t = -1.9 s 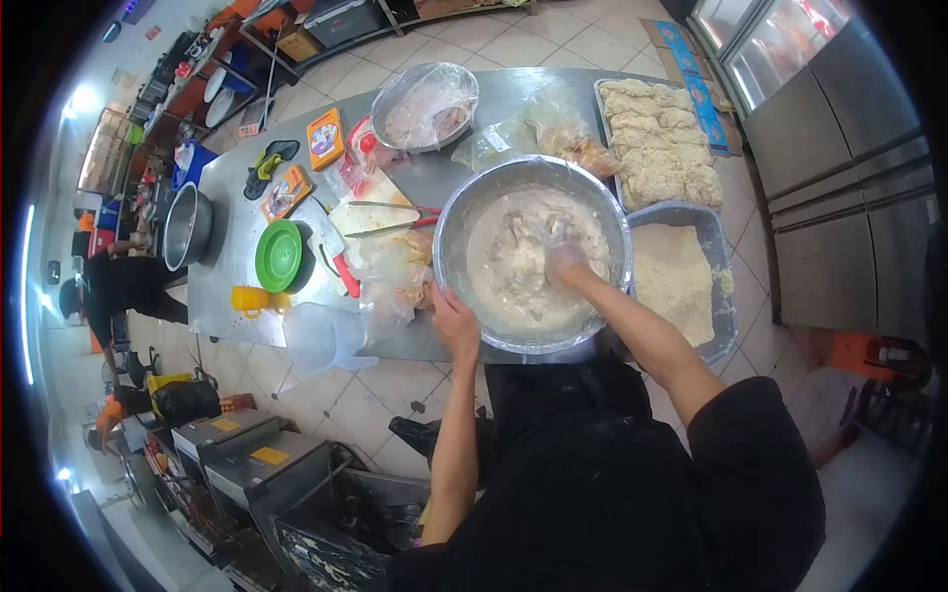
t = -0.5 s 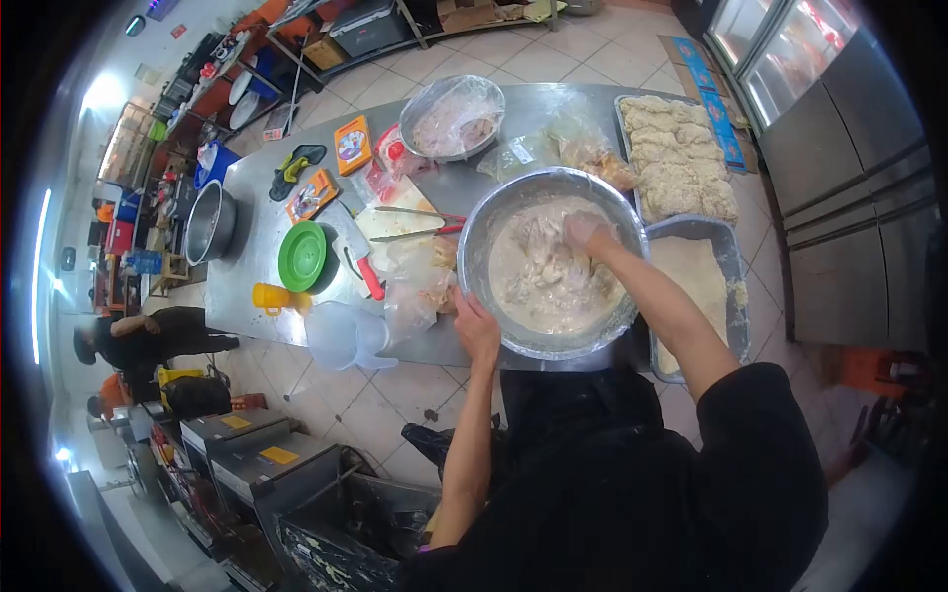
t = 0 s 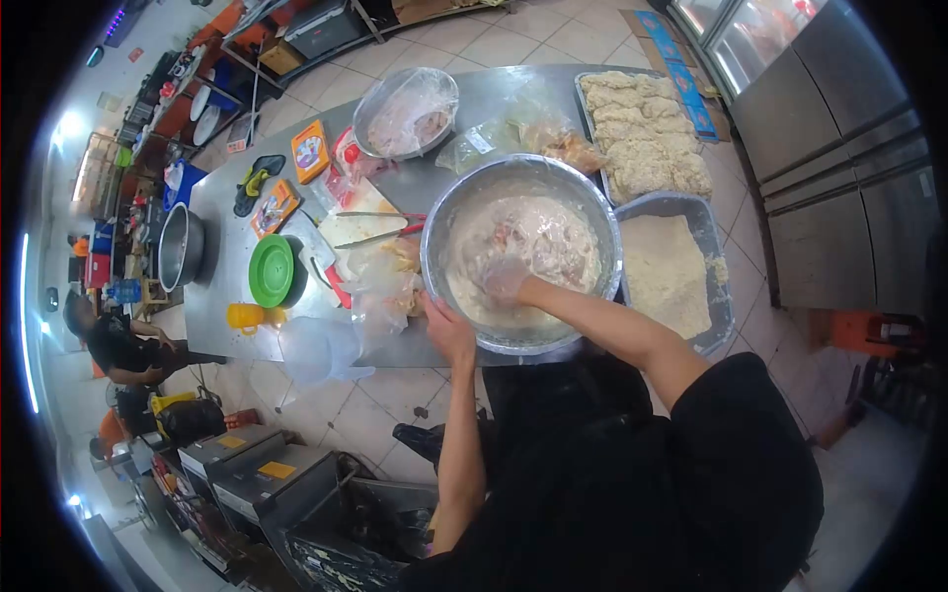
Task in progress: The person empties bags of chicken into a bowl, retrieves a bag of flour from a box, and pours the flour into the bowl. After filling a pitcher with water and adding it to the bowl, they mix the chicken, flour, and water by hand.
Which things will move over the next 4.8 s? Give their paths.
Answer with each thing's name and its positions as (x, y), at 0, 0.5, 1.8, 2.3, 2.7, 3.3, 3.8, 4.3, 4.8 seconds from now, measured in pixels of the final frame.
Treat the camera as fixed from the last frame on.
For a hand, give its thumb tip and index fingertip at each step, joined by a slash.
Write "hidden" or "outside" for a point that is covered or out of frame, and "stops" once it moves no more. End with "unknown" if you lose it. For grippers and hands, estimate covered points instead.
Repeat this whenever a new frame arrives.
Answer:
right hand: (488, 285)/(491, 269) (522, 251)/(545, 224) (487, 254)/(495, 240) (542, 259)/(548, 260) (488, 251)/(502, 213) (539, 264)/(544, 258) (530, 243)/(523, 224) (475, 209)/(492, 194) (522, 319)/(518, 310)

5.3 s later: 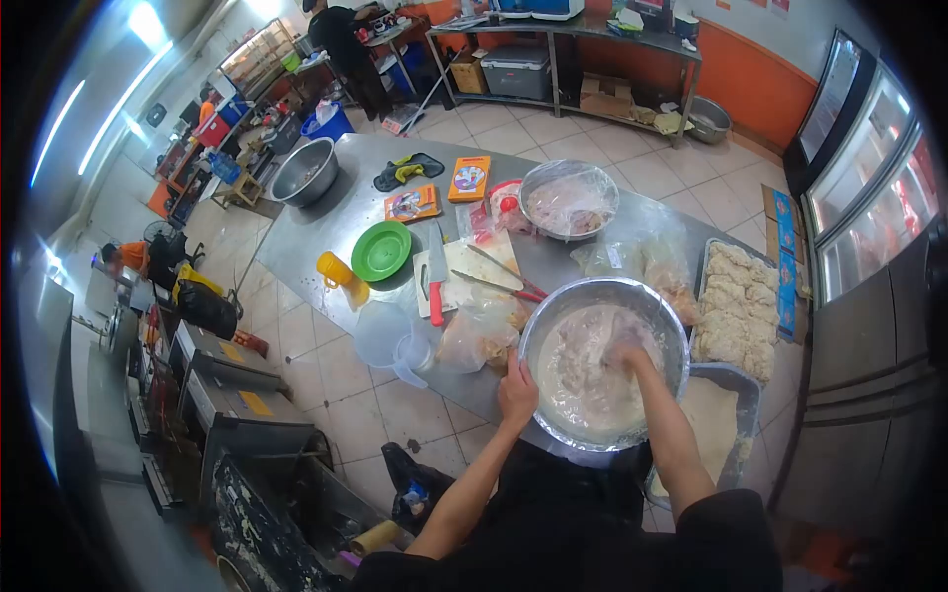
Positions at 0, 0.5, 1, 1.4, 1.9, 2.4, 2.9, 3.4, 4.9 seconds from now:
batter-coated chicken pieces: (603, 366) (607, 363) (622, 367) (622, 363) (621, 370) (589, 371) (603, 366) (608, 367) (620, 373)
left hand: (524, 359)/(515, 346) (524, 359)/(515, 345) (529, 358)/(519, 345) (529, 360)/(519, 348) (530, 363)/(520, 347) (523, 365)/(513, 349) (526, 366)/(517, 354) (527, 364)/(519, 352) (554, 387)/(534, 353)
right hand: (604, 352)/(610, 340) (552, 377)/(557, 372) (628, 364)/(637, 373) (577, 321)/(586, 321) (594, 380)/(599, 378) (564, 325)/(576, 312) (575, 369)/(580, 371) (612, 333)/(608, 326) (610, 365)/(613, 364)

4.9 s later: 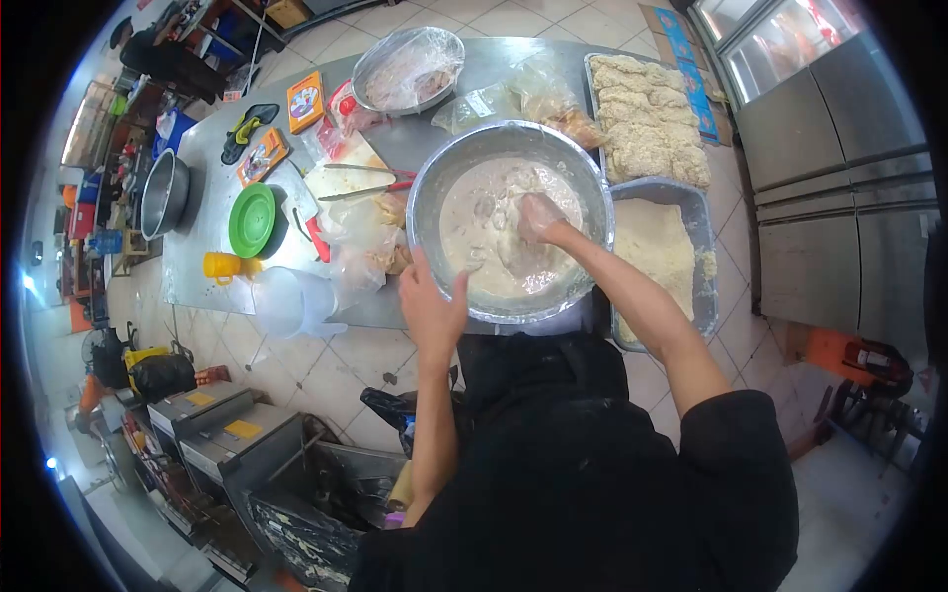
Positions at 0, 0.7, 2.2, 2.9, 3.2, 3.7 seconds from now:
batter-coated chicken pieces: (517, 229) (536, 241) (549, 222) stops
left hand: (459, 271)/(420, 244) (513, 222)/(500, 192) (478, 192)/(474, 194) (496, 165)/(488, 162) (515, 185)/(506, 179) (494, 200)/(493, 198)
right hand: (520, 219)/(524, 217) (493, 199)/(503, 190) (494, 225)/(496, 222) (602, 164)/(566, 166) (573, 141)/(563, 146) (505, 134)/(509, 123)

